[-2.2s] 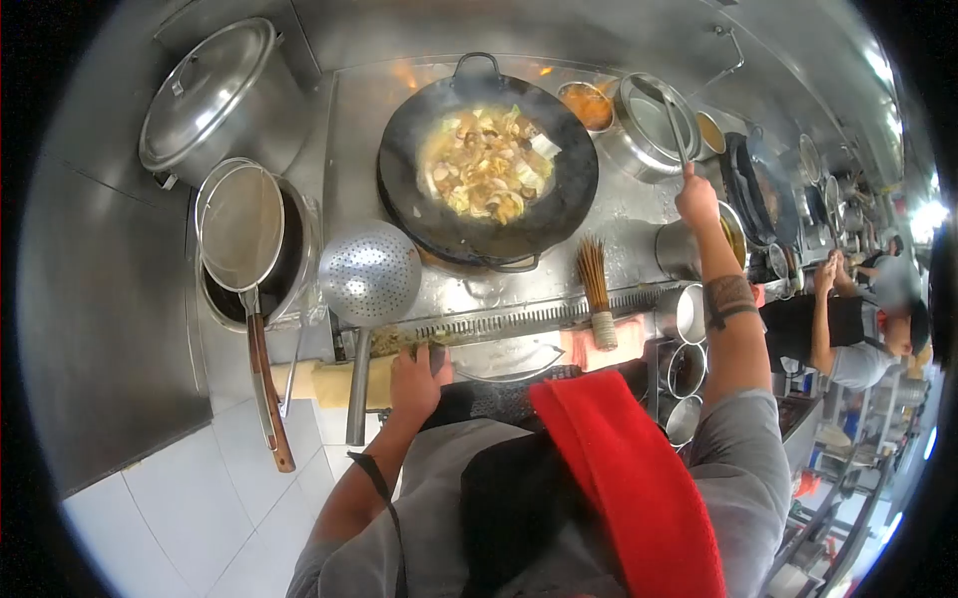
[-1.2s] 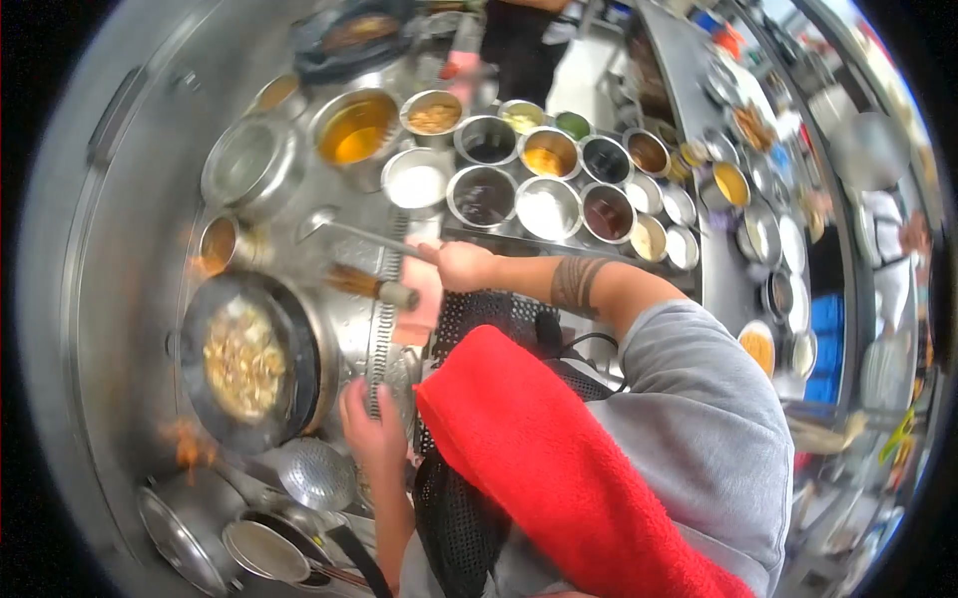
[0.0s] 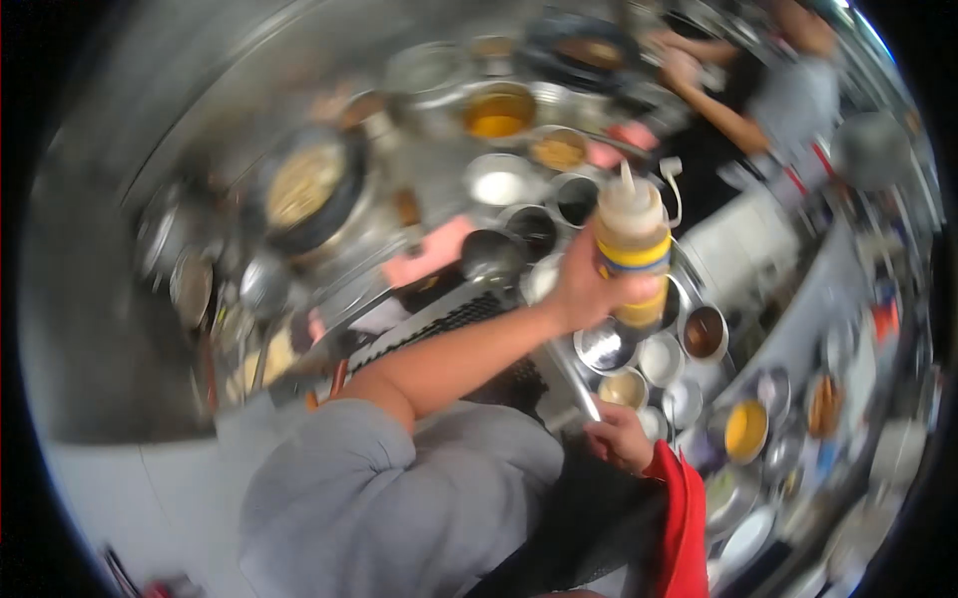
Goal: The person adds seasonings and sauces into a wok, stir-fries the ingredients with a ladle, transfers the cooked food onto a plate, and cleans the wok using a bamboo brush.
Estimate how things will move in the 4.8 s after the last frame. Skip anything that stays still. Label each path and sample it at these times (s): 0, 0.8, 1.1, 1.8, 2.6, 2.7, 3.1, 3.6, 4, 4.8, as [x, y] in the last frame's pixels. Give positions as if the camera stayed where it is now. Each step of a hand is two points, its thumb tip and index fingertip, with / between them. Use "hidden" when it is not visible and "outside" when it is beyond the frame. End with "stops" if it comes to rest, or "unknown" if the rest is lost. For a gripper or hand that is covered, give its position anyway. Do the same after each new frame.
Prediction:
long-handled steel ladle: [536, 311] [426, 228] [435, 255] [566, 414] [429, 184] [368, 157] [291, 173] [287, 178] [303, 155] [395, 59]
squeeze bottle with yellow label: [633, 250] [204, 226] [225, 220] [752, 369] hidden hidden hidden hidden hidden hidden
dark gray folded cloth: hidden [294, 333] [294, 333] [294, 333] [294, 333] [294, 333] [299, 324] [285, 294] [302, 244] [296, 242]
left hand: [653, 286]/[642, 219] [219, 220]/[218, 214] [234, 223]/[224, 219] [754, 383]/[761, 346] [424, 358]/[423, 354] [361, 350]/[360, 345] [302, 321]/[290, 328] [278, 273]/[282, 280] [277, 219]/[295, 224] [287, 225]/[291, 229]
right hand: [588, 427]/[581, 396] [489, 348]/[486, 314] [496, 370]/[493, 336] [590, 471]/[581, 439] [510, 291]/[510, 280] [447, 229]/[448, 217] [316, 186]/[320, 178] [318, 187]/[320, 178] [339, 169]/[342, 160] [413, 94]/[413, 84]

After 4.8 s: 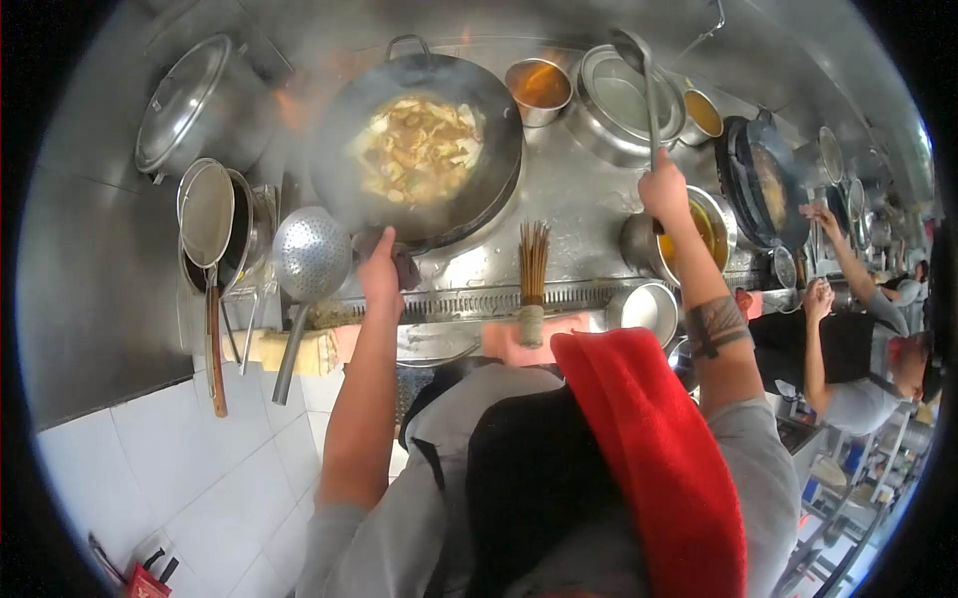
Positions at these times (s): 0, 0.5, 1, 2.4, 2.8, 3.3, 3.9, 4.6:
long-handled steel ladle: [651, 102] [647, 51] [581, 271] [666, 387] [674, 385] [674, 395] [667, 388] [665, 380]
dark gray folded cloth: [394, 262] [389, 387] [366, 406] [616, 310] stops
left hand: [390, 234]/[392, 236] [380, 360]/[390, 364] [382, 400]/[384, 391] [627, 329]/[620, 327] [627, 329]/[619, 329] [628, 327]/[620, 328] [625, 324]/[613, 317] [627, 328]/[619, 326]
right hand: [644, 169]/[649, 150] [661, 73]/[658, 71] [573, 358]/[589, 333] [656, 466]/[664, 444] [658, 469]/[667, 446] [671, 468]/[670, 446] [671, 464]/[666, 444] [652, 466]/[668, 440]

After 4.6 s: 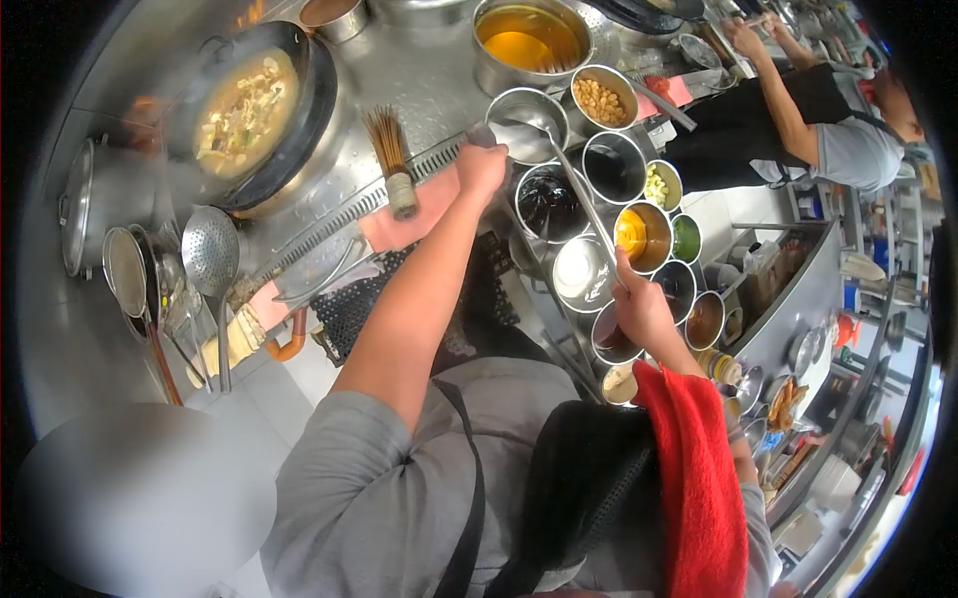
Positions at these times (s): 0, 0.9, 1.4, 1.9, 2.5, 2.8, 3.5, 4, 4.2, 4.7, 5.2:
long-handled steel ladle: [572, 176] [600, 176] [593, 173] [429, 130] [204, 108] [239, 82] [237, 100] [225, 119] [241, 112] [245, 90] [437, 86]
dark gray folded cloth: [482, 139] [394, 317] [345, 364] [285, 320] [247, 200] [249, 195] [251, 230] [270, 302] [255, 329] [255, 344] [283, 343]
left hand: [503, 147]/[497, 152] [412, 307]/[408, 299] [354, 350]/[356, 343] [263, 295]/[289, 295] [231, 170]/[245, 175] [234, 174]/[244, 178] [233, 213]/[259, 215] [261, 288]/[278, 286] [249, 314]/[264, 307] [254, 335]/[267, 326] [292, 337]/[296, 327]
right hand: [616, 291]/[621, 250] [651, 290]/[635, 260] [661, 278]/[641, 259] [563, 236]/[526, 221] [271, 112]/[262, 118] [286, 116]/[290, 97] [285, 118]/[283, 101] [274, 127]/[275, 118] [282, 123]/[285, 118] [323, 125]/[306, 97] [503, 240]/[509, 198]

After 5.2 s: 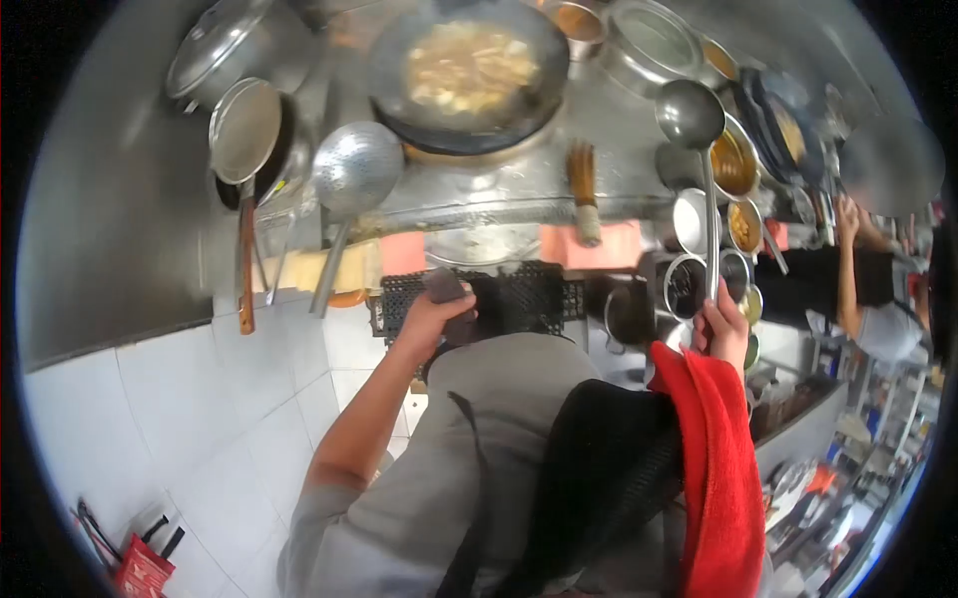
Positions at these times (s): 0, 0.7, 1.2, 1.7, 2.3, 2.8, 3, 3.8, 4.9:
long-handled steel ladle: [708, 184] [728, 289] [740, 275] [570, 75] [486, 57] [482, 76] [523, 83] [530, 74] [550, 61]
dark gray folded cloth: [451, 300] [532, 345] [501, 321] [458, 169] [484, 152] [466, 150] stops
left hand: [472, 300]/[470, 292] [550, 335]/[544, 335] [518, 314]/[513, 307] [431, 132]/[461, 147] [479, 124]/[482, 130] [458, 123]/[463, 127] [458, 121]/[462, 125] [468, 125]/[472, 129] [473, 128]/[472, 132]
right hand: [707, 308]/[711, 280] [727, 358]/[725, 341] [746, 363]/[738, 343] [617, 154]/[614, 135] [532, 119]/[533, 100] [532, 137]/[535, 120] [562, 141]/[559, 127] [568, 153]/[574, 130] [607, 108]/[598, 98]

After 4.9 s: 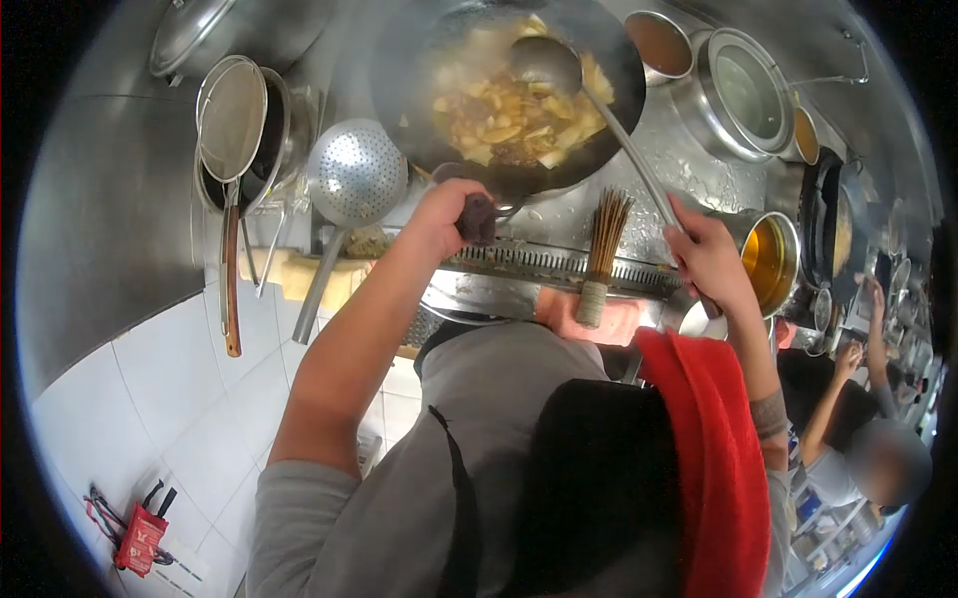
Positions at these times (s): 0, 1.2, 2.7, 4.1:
black wok: [507, 93] [502, 88] [491, 272] [569, 482]
long-handled steel ladle: [612, 127] [619, 106] [478, 448] [514, 554]
dark gray folded cloth: [476, 217] [475, 214] [359, 404] [501, 493]
left hand: [489, 190]/[487, 195] [483, 164]/[482, 180] [375, 395]/[377, 397] [506, 499]/[499, 499]
right hand: [659, 228]/[654, 197] [665, 238]/[671, 205] [479, 502]/[479, 480] [430, 549]/[453, 560]

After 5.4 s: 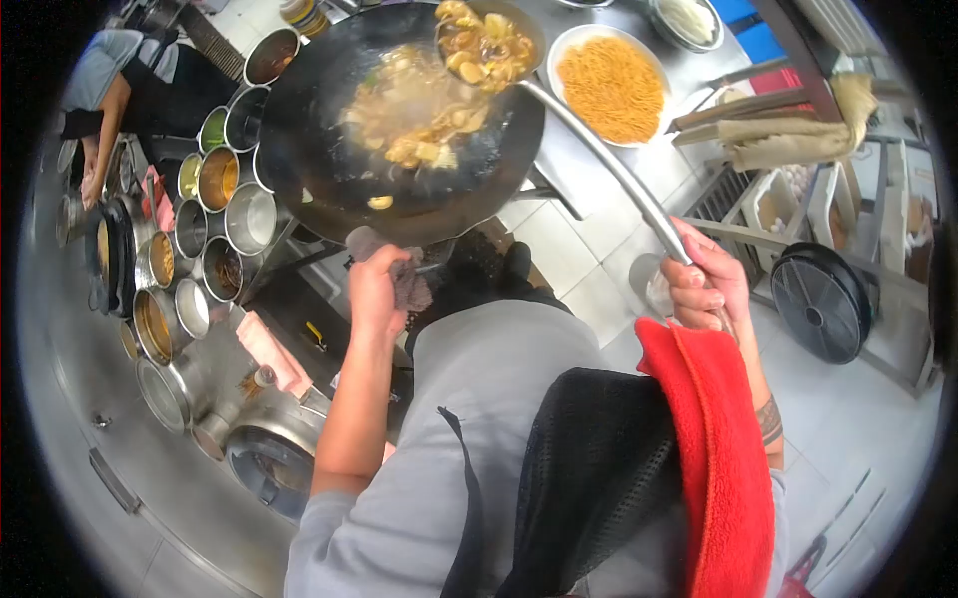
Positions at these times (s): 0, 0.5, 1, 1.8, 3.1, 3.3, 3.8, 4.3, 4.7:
black wok: [401, 123] [421, 122] [417, 123] [382, 133] [430, 153] [426, 175] [391, 272] [386, 374] [398, 382]
long-handled steel ladle: [572, 124] [696, 143] [695, 129] [448, 181] [697, 124] [688, 113] [454, 191] [421, 403] [474, 400]
dark gray folded cloth: [395, 271] [406, 270] [413, 272] [410, 261] [432, 318] [449, 334] [450, 374] [453, 437] [461, 466]
left hand: [400, 247]/[404, 246] [409, 244]/[407, 247] [414, 246]/[418, 250] [405, 233]/[406, 239] [425, 287]/[429, 289] [434, 300]/[441, 307] [436, 354]/[441, 360] [443, 421]/[450, 427] [449, 451]/[453, 447]
right hand: [693, 234]/[656, 212] [726, 251]/[723, 223] [718, 254]/[709, 222] [571, 236]/[544, 227] [720, 251]/[731, 213] [715, 258]/[716, 219] [582, 244]/[561, 208] [536, 388]/[513, 394] [610, 417]/[574, 417]

